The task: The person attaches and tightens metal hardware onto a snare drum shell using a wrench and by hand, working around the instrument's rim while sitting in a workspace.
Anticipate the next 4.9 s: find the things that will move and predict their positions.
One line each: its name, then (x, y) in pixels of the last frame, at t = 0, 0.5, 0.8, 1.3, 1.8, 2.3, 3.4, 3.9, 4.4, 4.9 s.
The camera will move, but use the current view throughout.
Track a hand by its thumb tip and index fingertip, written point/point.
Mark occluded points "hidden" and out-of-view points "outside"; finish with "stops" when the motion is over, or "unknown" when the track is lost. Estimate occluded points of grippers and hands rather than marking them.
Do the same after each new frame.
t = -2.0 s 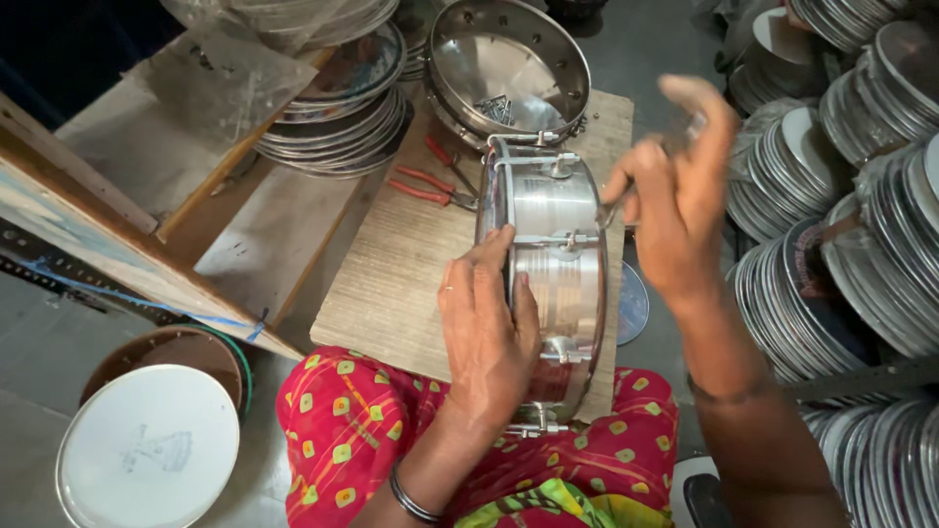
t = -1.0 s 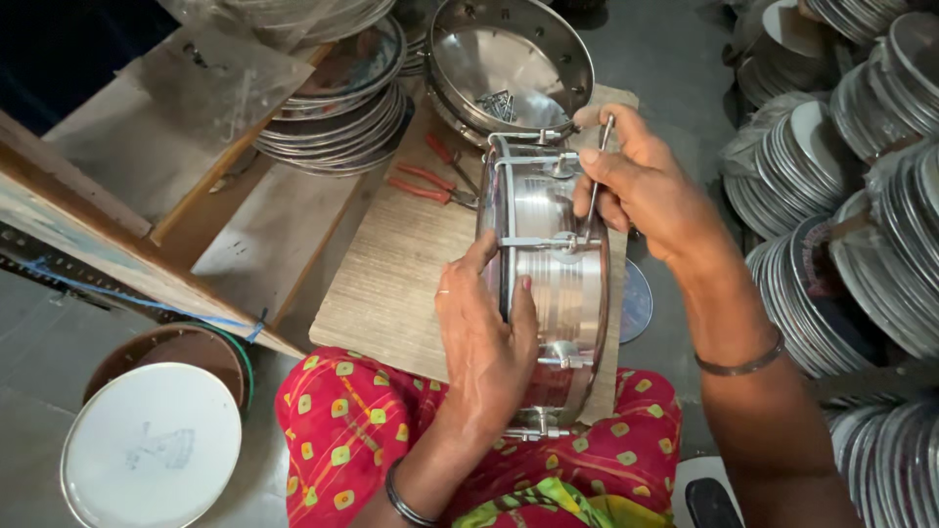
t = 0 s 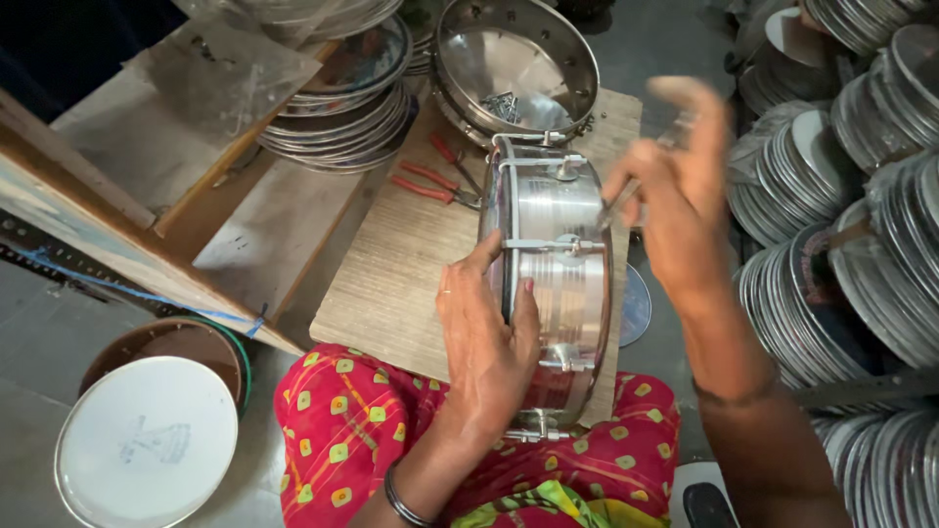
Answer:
steel snare drum: (547, 286) (549, 262) (550, 278) (544, 284) (549, 274) (546, 292) (544, 301) (568, 331) (553, 337) (548, 319)
open-ended steel wrench: (640, 176) (629, 184) (599, 168) (621, 242) (609, 178) (625, 233) (624, 251) (720, 413) hidden hidden
left hand: (524, 285)/(491, 232) (527, 274)/(495, 221) (523, 277)/(494, 226) (525, 287)/(494, 234) (527, 281)/(496, 227) (526, 291)/(496, 235) (515, 331)/(480, 279) (547, 346)/(495, 266) (539, 373)/(500, 290) (530, 346)/(497, 266)
right hand: (640, 148)/(656, 100) (630, 164)/(654, 118) (590, 142)/(581, 103) (617, 241)/(646, 204) (602, 151)/(600, 101) (619, 228)/(651, 188) (619, 238)/(643, 184) (718, 428)/(798, 417) (615, 378)/(593, 380) (567, 412)/(549, 392)

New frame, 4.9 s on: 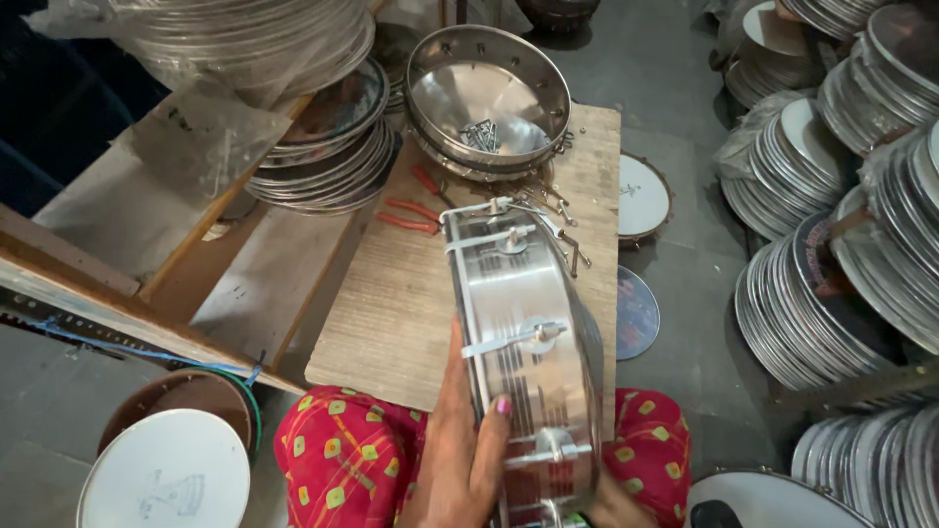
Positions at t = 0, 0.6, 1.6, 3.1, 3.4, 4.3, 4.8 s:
steel snare drum: (525, 359) (518, 312) (520, 349) (524, 338) (515, 336) (516, 357) (517, 354)
open-ended steel wrench: hidden hidden (686, 363) (650, 325) (606, 256) (602, 286) (631, 345)
left hand: (493, 405)/(454, 323) (487, 336)/(452, 297) (505, 299)/(479, 232) (516, 346)/(529, 289) (514, 344)/(525, 285) (512, 378)/(518, 319) (503, 381)/(510, 319)
right hand: (560, 449)/(543, 426) (544, 402)/(523, 405) (703, 340)/(708, 293) (651, 302)/(680, 283) (606, 221)/(604, 191) (595, 257)/(593, 212) (627, 343)/(660, 314)

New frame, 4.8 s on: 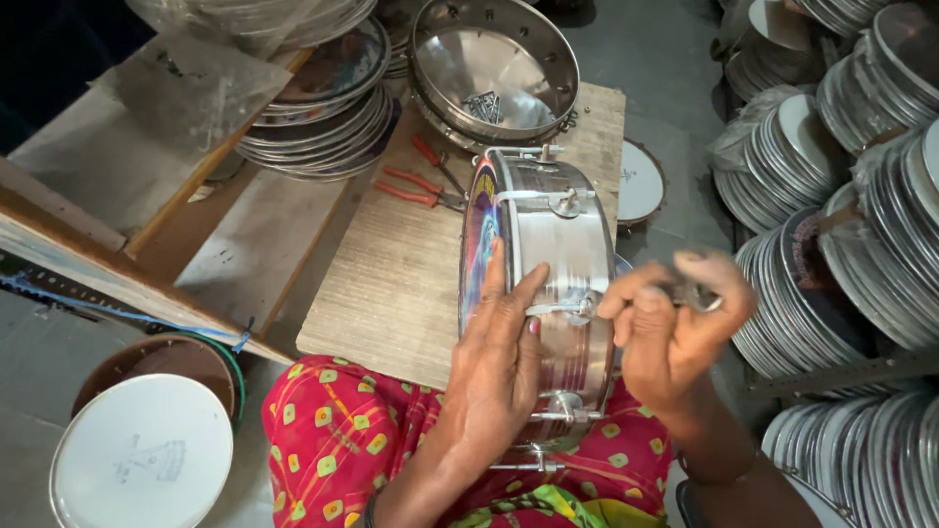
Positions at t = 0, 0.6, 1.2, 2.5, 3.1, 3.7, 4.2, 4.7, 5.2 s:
steel snare drum: (540, 305) (532, 311) (529, 296) (536, 313) (540, 285) (538, 284) (539, 286) (531, 305) (532, 283)
open-ended steel wrench: (656, 299) (625, 256) (672, 340) (671, 399) (641, 320) (675, 415) (685, 356) (708, 363) (672, 383)
left hand: (523, 332)/(537, 269) (526, 334)/(535, 272) (509, 344)/(515, 280) (509, 396)/(515, 335) (523, 396)/(531, 342) (526, 391)/(533, 330) (541, 394)/(496, 318) (533, 397)/(481, 327) (534, 390)/(489, 316)
right hand: (651, 298)/(689, 269) (621, 232)/(631, 190) (671, 355)/(724, 328) (665, 384)/(731, 375) (648, 286)/(645, 240) (674, 417)/(731, 408) (676, 346)/(712, 324) (682, 336)/(735, 296) (670, 387)/(713, 375)

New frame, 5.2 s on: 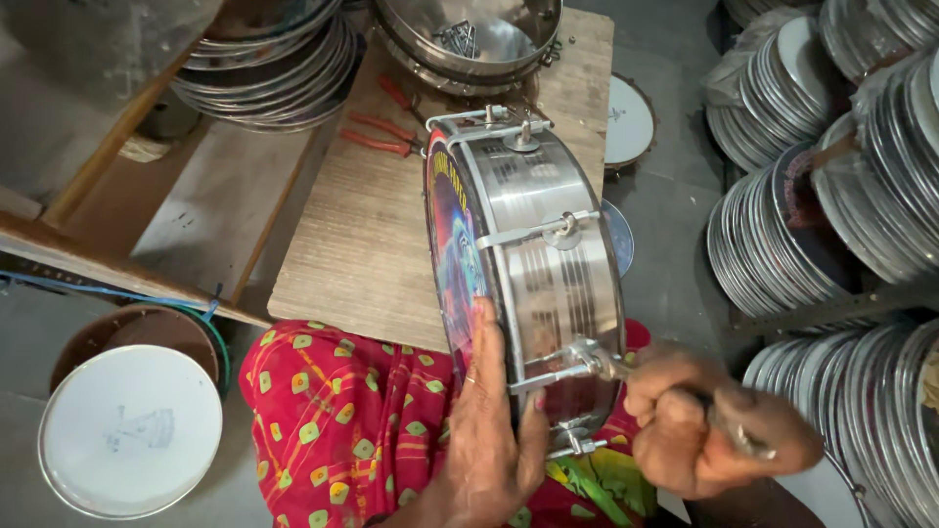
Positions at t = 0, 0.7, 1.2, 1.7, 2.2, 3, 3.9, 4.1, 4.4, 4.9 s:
steel snare drum: (525, 279) (524, 303) (519, 284) (519, 284) (525, 281) (527, 319) (516, 375) (515, 366) (506, 357) (498, 340)
open-ended steel wrench: (687, 402) (731, 413) (686, 427) (660, 314) (689, 419) (677, 358) outside (707, 395) (645, 394) (691, 343)
left hand: (530, 396)/(477, 322) (513, 399)/(451, 318) (525, 395)/(487, 329) (527, 394)/(486, 328) (531, 396)/(492, 331) (529, 415)/(458, 323) (477, 387)/(479, 338) (483, 391)/(484, 349) (483, 387)/(465, 326) (484, 381)/(451, 299)
right hand: (682, 401)/(737, 402) (732, 373)/(815, 343) (660, 422)/(682, 421) (638, 295)/(639, 239) (676, 437)/(740, 467) (666, 340)/(704, 294) (781, 504)/(892, 490) (728, 399)/(804, 365) (630, 376)/(690, 369) (695, 324)/(761, 269)

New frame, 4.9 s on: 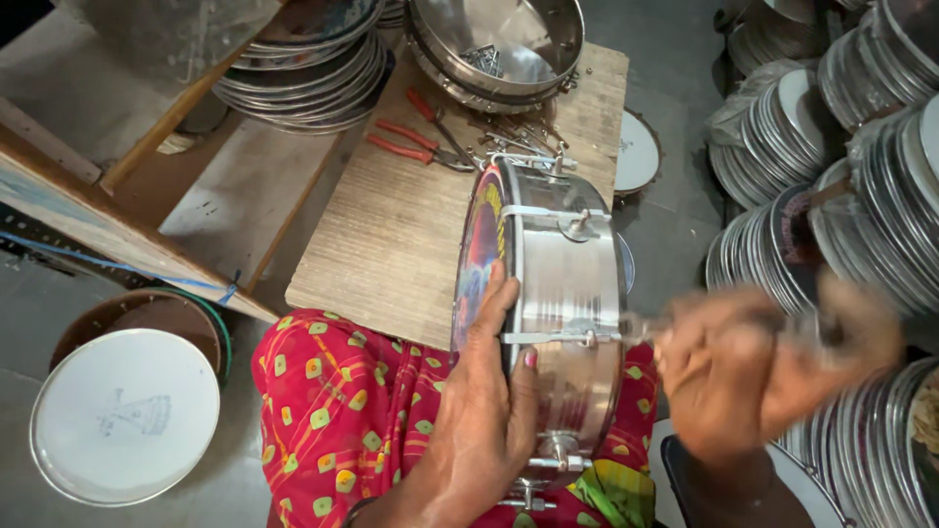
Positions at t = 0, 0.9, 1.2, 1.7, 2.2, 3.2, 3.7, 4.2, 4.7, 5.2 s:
steel snare drum: (540, 326) (548, 329) (552, 318) (542, 311) (540, 313) (534, 315) (530, 314) (539, 307) (531, 323) (533, 313)
open-ended steel wrench: (726, 333) (719, 386) (694, 358) (687, 331) (700, 353) (728, 382) (629, 268) (694, 381) (695, 314) (658, 300)
left hand: (522, 364)/(500, 284) (524, 372)/(481, 285) (509, 367)/(461, 278) (496, 340)/(451, 255) (507, 357)/(472, 276) (522, 362)/(477, 311) (526, 370)/(469, 311) (531, 374)/(465, 320) (511, 379)/(450, 324) (525, 383)/(468, 332)
right hand: (730, 316)/(794, 269) (730, 372)/(796, 357) (716, 371)/(789, 351) (701, 350)/(769, 307) (715, 373)/(790, 336) (740, 380)/(813, 361) (620, 239)/(617, 178) (662, 383)/(753, 383) (673, 287)/(705, 227) (656, 270)/(669, 214)

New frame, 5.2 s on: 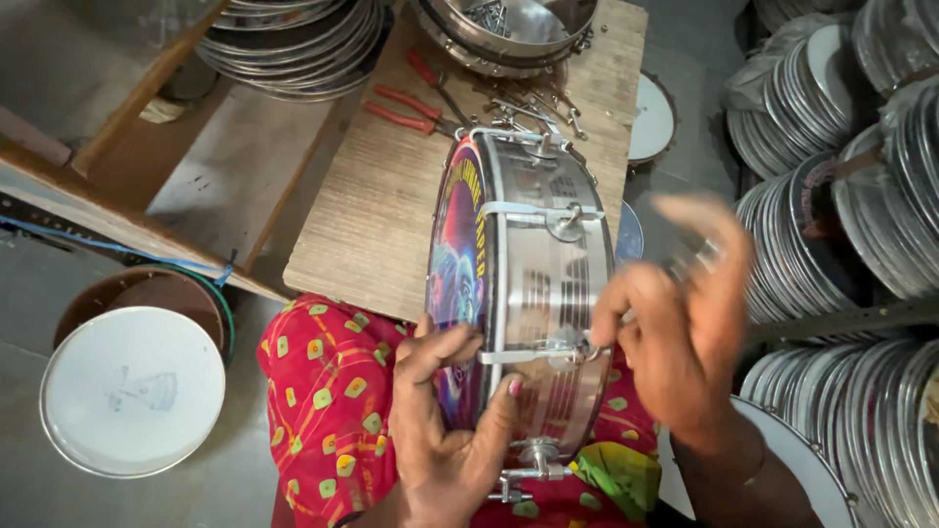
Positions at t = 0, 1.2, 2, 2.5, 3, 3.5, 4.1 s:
open-ended steel wrench: (653, 296) (709, 334) (685, 296) (650, 319) (708, 390) (612, 277) (694, 389)
right hand: (652, 265)/(668, 206) (711, 300)/(745, 249) (692, 263)/(738, 201) (662, 299)/(690, 238) (680, 406)/(782, 388) (593, 260)/(576, 207) (647, 386)/(715, 356)

